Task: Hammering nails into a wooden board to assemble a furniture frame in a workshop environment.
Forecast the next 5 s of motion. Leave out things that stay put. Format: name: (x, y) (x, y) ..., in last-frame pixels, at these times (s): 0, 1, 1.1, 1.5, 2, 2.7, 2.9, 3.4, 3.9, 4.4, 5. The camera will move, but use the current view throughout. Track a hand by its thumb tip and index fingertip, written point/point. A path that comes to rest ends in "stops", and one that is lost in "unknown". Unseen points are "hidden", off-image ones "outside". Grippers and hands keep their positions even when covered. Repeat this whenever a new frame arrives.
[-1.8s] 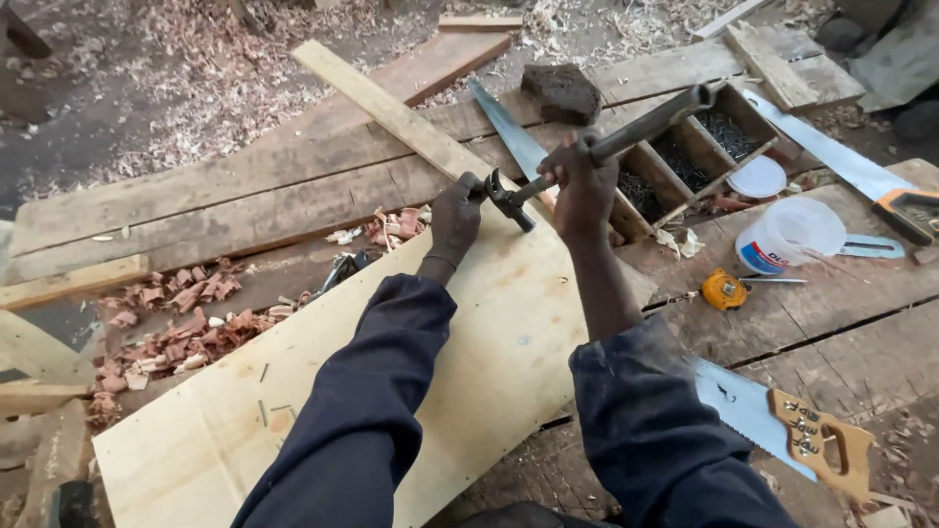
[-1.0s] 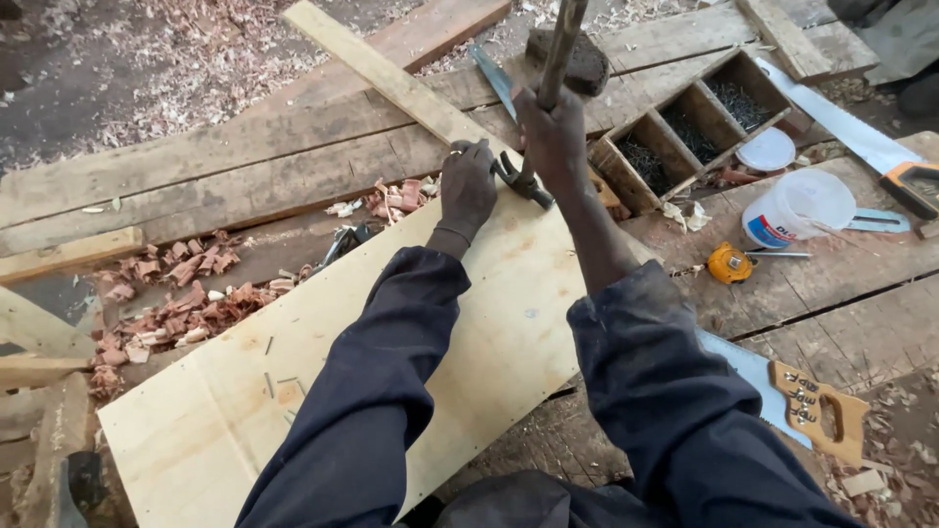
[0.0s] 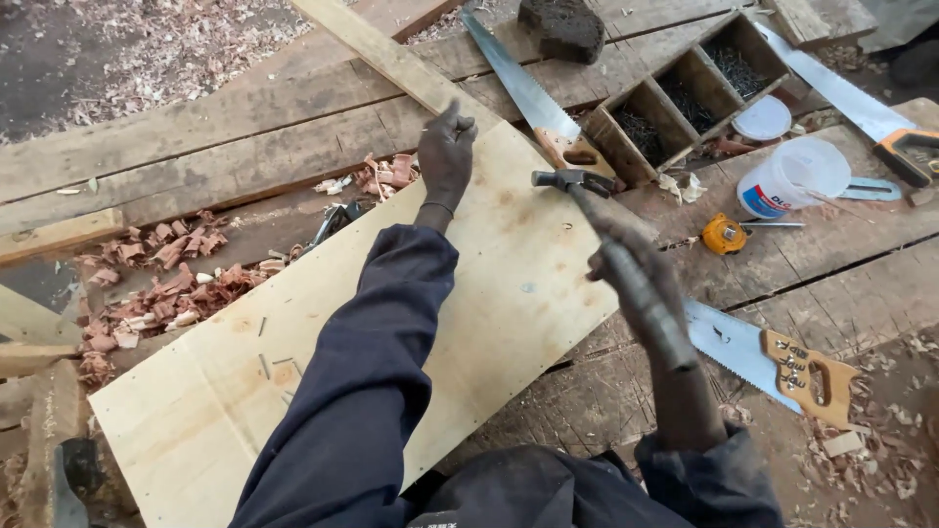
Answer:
claw hammer with metal handle: (613, 257) (587, 244) (586, 230) (568, 201) (545, 176) (556, 132) (548, 171) (544, 155) (544, 183) (556, 255) (568, 276)
left hand: (475, 129)/(473, 123) (478, 136)/(480, 122) (482, 133)/(482, 123) (483, 134)/(485, 125) (483, 140)/(477, 118) (463, 136)/(469, 109) (475, 133)/(468, 110) (456, 144)/(462, 108) (457, 149)/(464, 106) (472, 184)/(467, 146) (263, 422)/(256, 446)
right hand: (605, 245)/(598, 219) (588, 260)/(598, 212) (586, 248)/(597, 199) (571, 218)/(572, 170) (550, 201)/(543, 157) (555, 174)/(565, 114) (556, 196)/(548, 155) (551, 195)/(548, 147) (554, 211)/(539, 166) (562, 292)/(556, 243) (571, 295)/(570, 252)

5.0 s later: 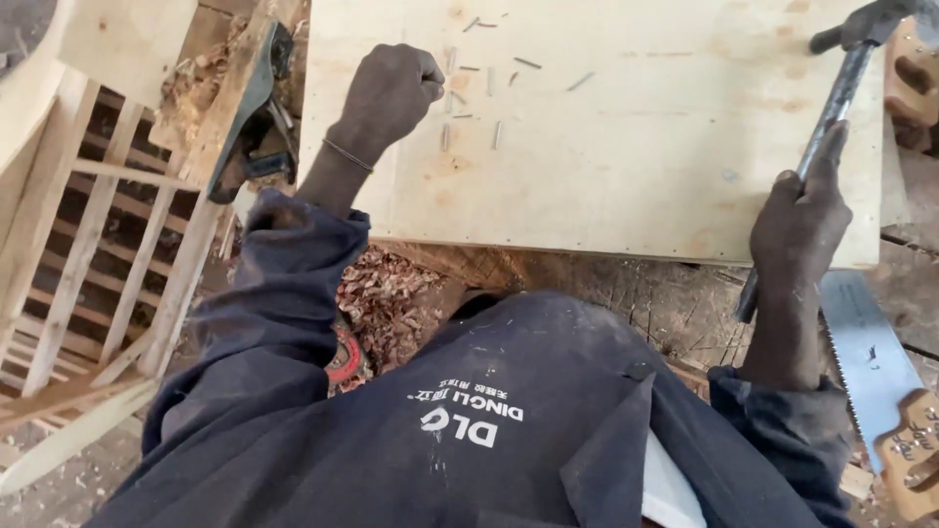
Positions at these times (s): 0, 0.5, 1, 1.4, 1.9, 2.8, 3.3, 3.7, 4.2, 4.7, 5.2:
claw hammer with metal handle: (816, 151) (819, 161) (881, 192) (893, 209) (897, 188) outside outside outside (930, 136) (864, 228) (859, 239)
small steel nail: hidden hidden hidden (783, 67) (925, 10) hidden hidden hidden hidden hidden hidden
left hand: (439, 88)/(425, 101) (461, 106)/(466, 115) (597, 82)/(585, 86) (762, 84)/(777, 58) (907, 27)/outside (880, 38)/(917, 5) (843, 23)/outside (842, 20)/outside (846, 30)/outside (545, 42)/(544, 51) (437, 77)/(447, 86)
right hand: (799, 174)/(848, 124) (790, 183)/(850, 131) (842, 209)/(931, 178) (864, 218)/(938, 198) (855, 207)/(935, 181) (923, 169)/outside outside outside (901, 193)/outside (823, 268)/(892, 213) (831, 278)/(886, 224)

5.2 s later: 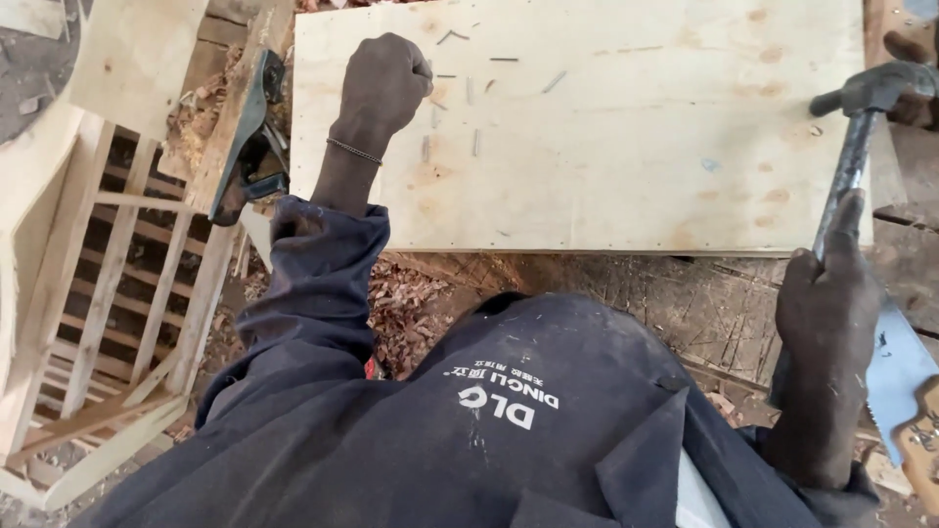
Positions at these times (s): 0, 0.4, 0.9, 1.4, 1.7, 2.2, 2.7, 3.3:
claw hammer with metal handle: (836, 213) (853, 217) (827, 224) (734, 258) (748, 259) (757, 252) (755, 247) (750, 236)
small steel nail: hidden hidden (610, 138) (774, 159) (730, 125) (686, 150) (652, 170) (612, 166)
left hand: (414, 85)/(424, 93) (433, 116)/(435, 111) (598, 144)/(613, 132) (766, 161)/(797, 150) (719, 123)/(733, 115) (664, 159)/(669, 128) (648, 178)/(652, 168) (607, 169)/(605, 171)
right hand: (811, 254)/(863, 195) (822, 266)/(869, 202) (780, 280)/(795, 240) (715, 311)/(722, 270) (726, 311)/(740, 270) (731, 309)/(742, 271) (720, 307)/(757, 259) (722, 291)/(773, 234)

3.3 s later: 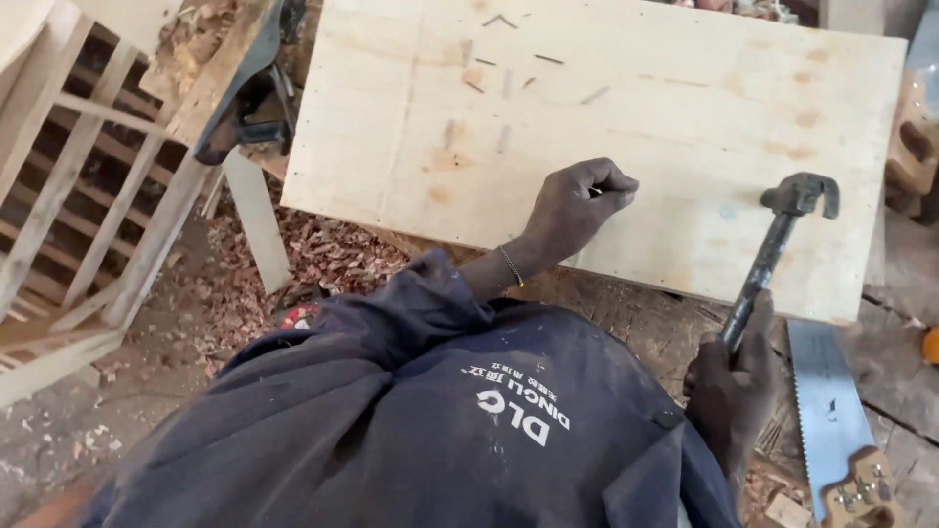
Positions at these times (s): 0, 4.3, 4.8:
claw hammer with metal handle: (753, 290) (517, 52) (685, 185)
left hand: (630, 194)/(628, 196) outside (508, 14)/(505, 12)
right hand: (715, 338)/(773, 293) (522, 71)/(511, 9) (670, 201)/(704, 153)

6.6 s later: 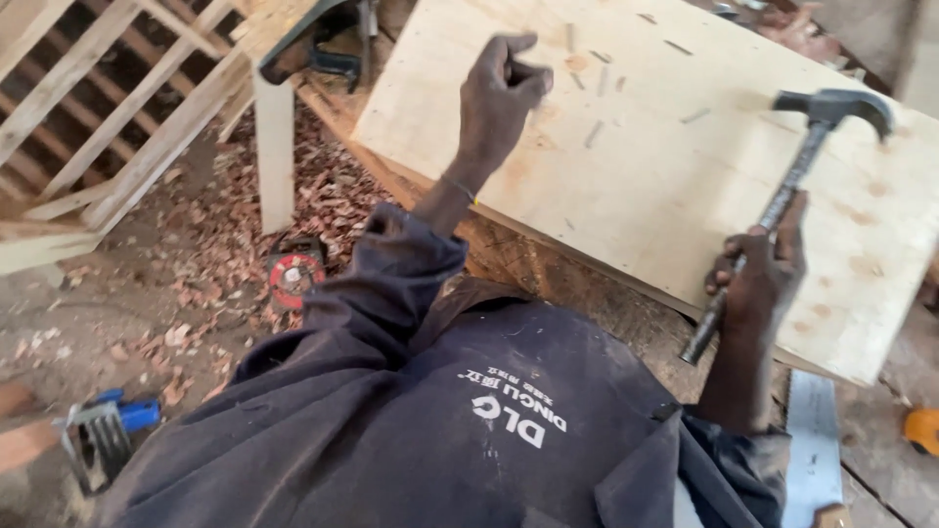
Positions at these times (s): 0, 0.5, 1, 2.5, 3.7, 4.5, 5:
claw hammer with metal handle: (767, 223) (762, 219) (765, 206) (819, 66) (804, 262) (827, 266) (829, 268)
small steel nail: hidden hidden hidden hidden hidden (772, 74) (823, 2)
left hand: (548, 76)/(534, 40) outside outside outside (599, 33)/(596, 44) (751, 66)/(778, 73) (799, 16)/(802, 16)
right hand: (753, 234)/(807, 195) (750, 226)/(782, 197) (748, 218)/(795, 178) (791, 63)/outside (785, 270)/(845, 236) (809, 278)/(865, 245) (814, 281)/(866, 247)

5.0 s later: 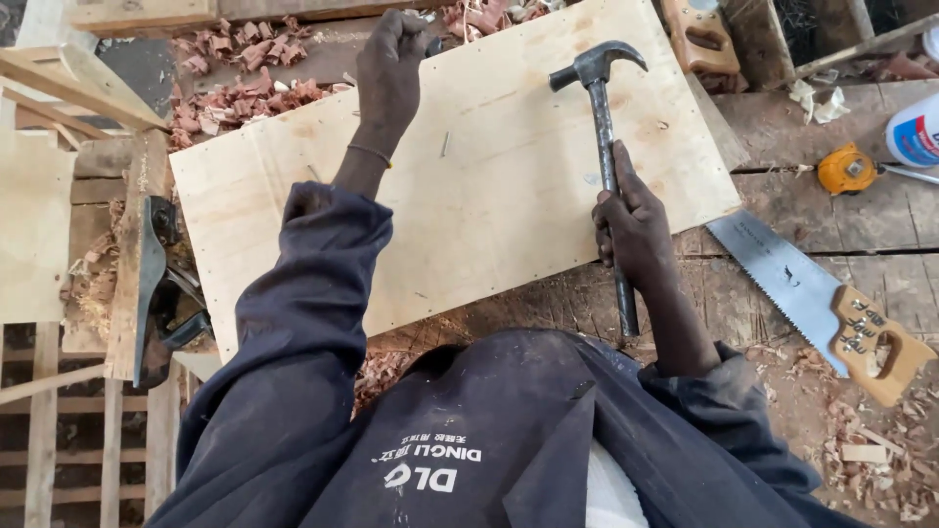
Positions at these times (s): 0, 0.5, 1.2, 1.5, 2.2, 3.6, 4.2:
claw hammer with metal handle: (609, 176) (607, 179) (575, 131) (536, 94) (505, 107) (581, 162) (593, 169)
small steel nail: (425, 22) (451, 34) (454, 44) (457, 53) hidden hidden hidden
left hand: (422, 41)/(423, 41) (450, 41)/(447, 42) (450, 49)/(447, 54) (455, 56)/(448, 56) (429, 42)/(434, 14) (306, 132)/(282, 145) (348, 189)/(353, 195)
right hand: (606, 196)/(617, 139) (602, 196)/(615, 141) (573, 153)/(578, 90) (532, 123)/(535, 53) (512, 124)/(505, 64) (579, 182)/(576, 133) (589, 184)/(596, 127)

